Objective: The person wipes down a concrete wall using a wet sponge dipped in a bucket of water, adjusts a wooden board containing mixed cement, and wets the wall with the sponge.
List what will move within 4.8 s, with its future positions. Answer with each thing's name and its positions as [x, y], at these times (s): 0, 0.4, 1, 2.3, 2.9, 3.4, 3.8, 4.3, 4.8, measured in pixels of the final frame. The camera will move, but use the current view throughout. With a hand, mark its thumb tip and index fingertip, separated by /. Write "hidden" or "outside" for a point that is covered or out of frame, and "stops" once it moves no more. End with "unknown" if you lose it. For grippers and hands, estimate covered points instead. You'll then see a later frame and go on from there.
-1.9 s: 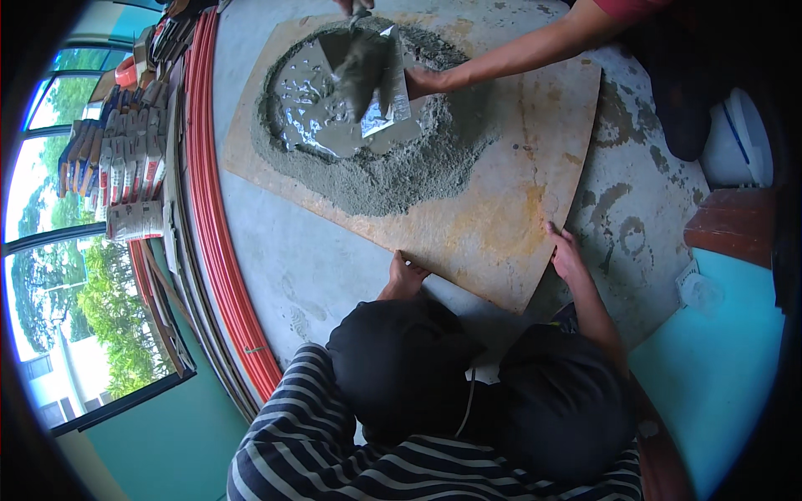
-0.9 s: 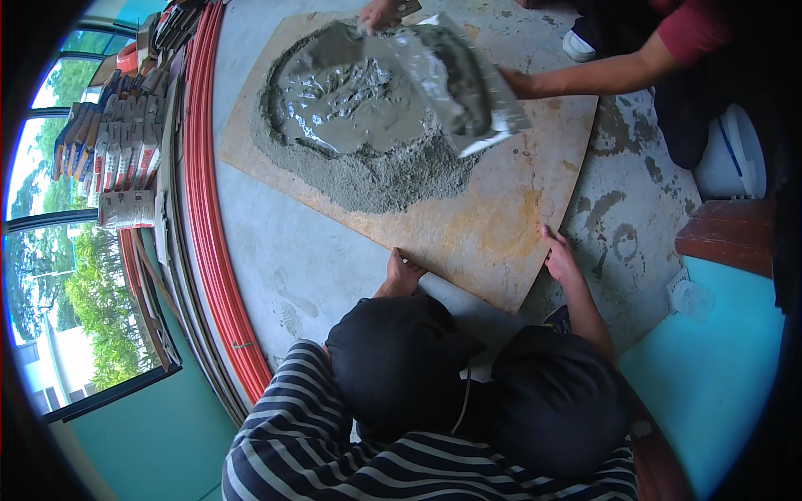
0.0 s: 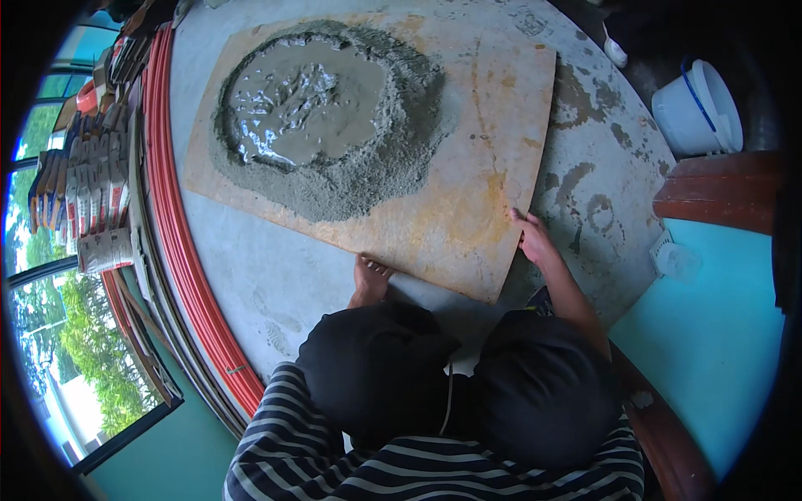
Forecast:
wooden board with mixed cement: [373, 132] [369, 137] [375, 139] [380, 131] [359, 116] stops
left hand: [358, 252]/[377, 252] [303, 241]/[319, 235] [307, 240]/[321, 242] [380, 290]/[398, 286] [306, 271]/[304, 278] [195, 292]/[195, 283] [154, 397]/[163, 394] [88, 396]/[90, 367] [78, 376]/[89, 371]
right hand: [514, 210]/[508, 211] [516, 190]/[501, 203] [520, 191]/[511, 189] [595, 160]/[586, 164] [626, 145]/[636, 164] [579, 245]/[582, 201] [522, 396]/[561, 365] outside unknown

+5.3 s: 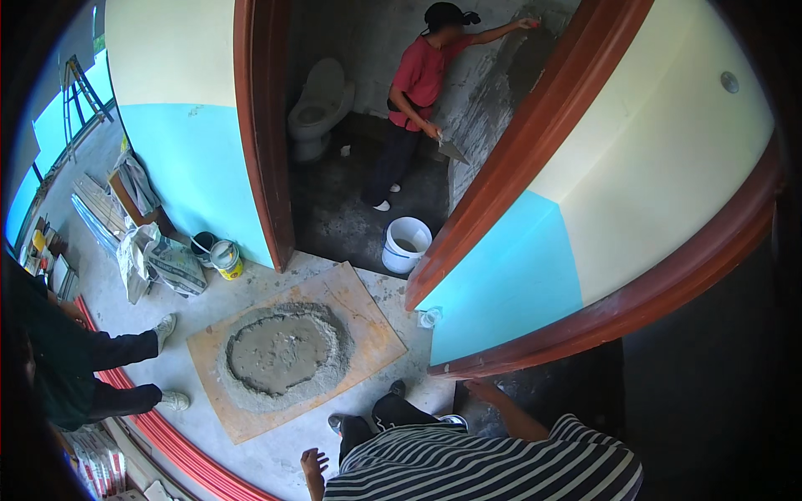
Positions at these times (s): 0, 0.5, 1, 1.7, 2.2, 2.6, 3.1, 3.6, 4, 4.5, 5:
left hand: [315, 451]/[316, 450] [310, 461]/[312, 459] [306, 445]/[307, 444] [306, 408]/[306, 409] [340, 425]/[340, 425] [350, 379]/[351, 382] [343, 304]/[343, 307] [333, 272]/[332, 276] [306, 202]/[306, 204] [319, 144]/[316, 147] [378, 153]/[376, 154]
right hand: [466, 385]/[464, 387] [461, 401]/[459, 402] [454, 399]/[450, 396] [468, 423]/[463, 421] [472, 332]/[466, 333] [477, 291]/[471, 292] [460, 242]/[454, 247] [434, 195]/[430, 199] [430, 204]/[429, 204] [393, 210]/[395, 212] [402, 237]/[402, 247]

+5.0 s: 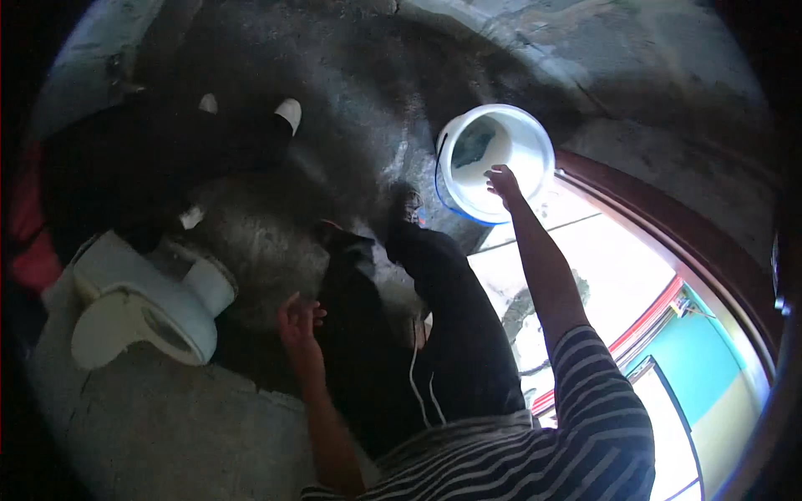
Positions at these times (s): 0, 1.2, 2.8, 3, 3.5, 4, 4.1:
teal sponge: [472, 145] [518, 161] [537, 18] outside [598, 5] [452, 4] outside
left hand: [305, 310]/[297, 297] [372, 116]/[378, 112] [370, 119]/[375, 114] [365, 106]/[370, 102] [320, 114]/[323, 108] [319, 118]/[324, 111] [314, 114]/[319, 109]
right hand: [485, 172]/[491, 166] [512, 174]/[522, 160] [527, 27]/[558, 27] outside [574, 14]/[609, 13] [457, 15]/outside [484, 6]/outside

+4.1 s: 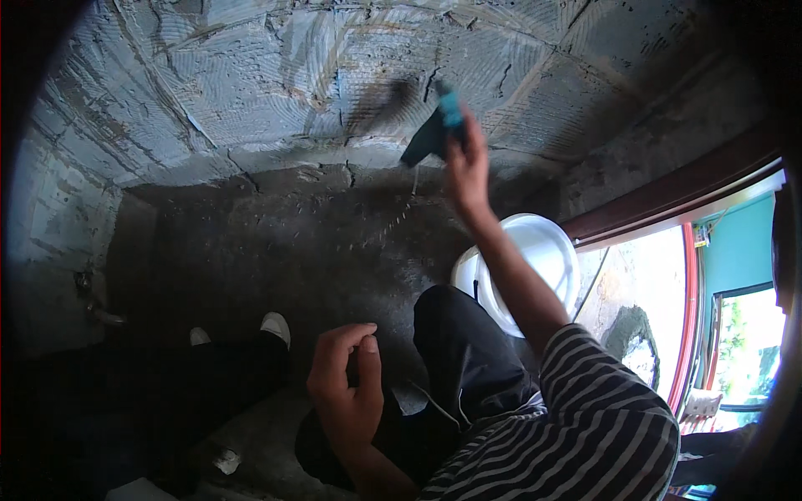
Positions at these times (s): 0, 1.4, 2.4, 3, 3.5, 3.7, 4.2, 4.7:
teal sponge: [435, 128] [513, 91] outside [440, 103] outside [299, 47] [382, 69] outside
left hand: [368, 341]/[369, 333] [368, 351]/[370, 342] [368, 360]/[368, 351] [384, 366]/[382, 355] [356, 379]/[354, 367] [358, 386]/[357, 374] [351, 354]/[354, 339] [336, 341]/[339, 321]
right hand: [451, 137]/[464, 108] [516, 101]/[549, 90] outside [464, 126]/[450, 107] outside [321, 82]/[305, 38] [415, 65]/[400, 58] unknown

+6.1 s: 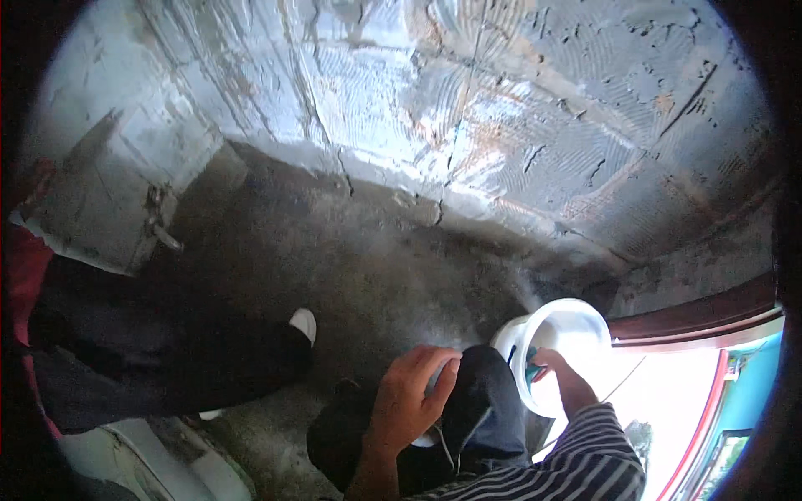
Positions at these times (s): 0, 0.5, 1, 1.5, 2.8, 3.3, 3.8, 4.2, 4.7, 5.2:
teal sponge: [531, 364] [532, 358] [529, 371] [536, 359] [418, 38] [392, 173] outside [389, 68] [376, 113] [341, 10]
left hand: [462, 364]/[463, 356] [450, 363]/[449, 347] [452, 347]/[449, 337] [443, 341]/[440, 332] [417, 358]/[419, 347] [413, 365]/[418, 354] [421, 357]/[427, 347] [425, 364]/[430, 352] [400, 353]/[412, 344] [373, 336]/[389, 328]
right hand: [539, 363]/[537, 362] [526, 364]/[524, 352] [522, 371]/[516, 362] [533, 362]/[528, 361] [415, 59]/[397, 38] [410, 149]/[401, 152] outside [387, 88]/[370, 66] [379, 87]/[383, 93] [343, 28]/[330, 6]

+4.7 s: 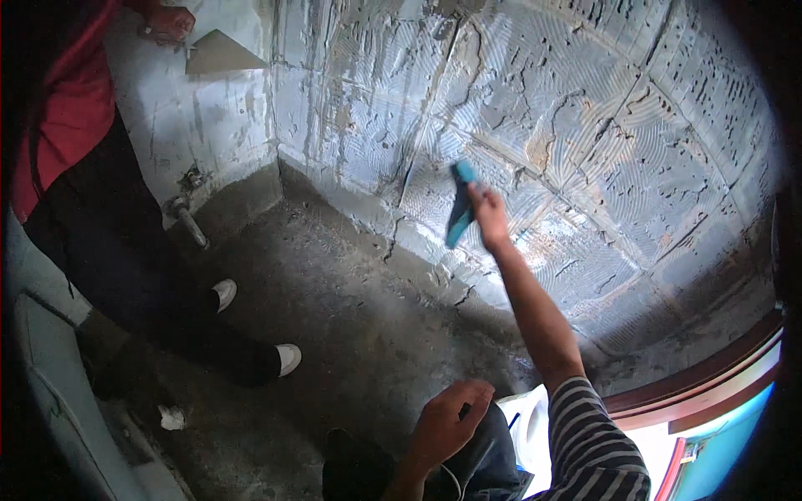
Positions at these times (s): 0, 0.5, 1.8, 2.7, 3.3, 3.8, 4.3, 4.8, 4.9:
teal sponge: [461, 203] [465, 104] [533, 437] hidden hidden hidden [526, 425] [582, 428] [628, 400]
left hand: [488, 395]/[486, 392] [468, 382]/[467, 379] [492, 391]/[487, 386] [488, 390]/[480, 385] [447, 363]/[441, 338] [450, 360]/[447, 342] [491, 338]/[488, 322] [494, 357]/[493, 344] [492, 355]/[491, 343]
right hand: [474, 184]/[470, 188] [460, 120]/[458, 96] [556, 413]/[547, 413] [510, 392]/[500, 393] [521, 384]/[511, 385] [527, 387]/[516, 388] [533, 423]/[528, 419] [593, 419]/[585, 415] [639, 396]/[631, 390]

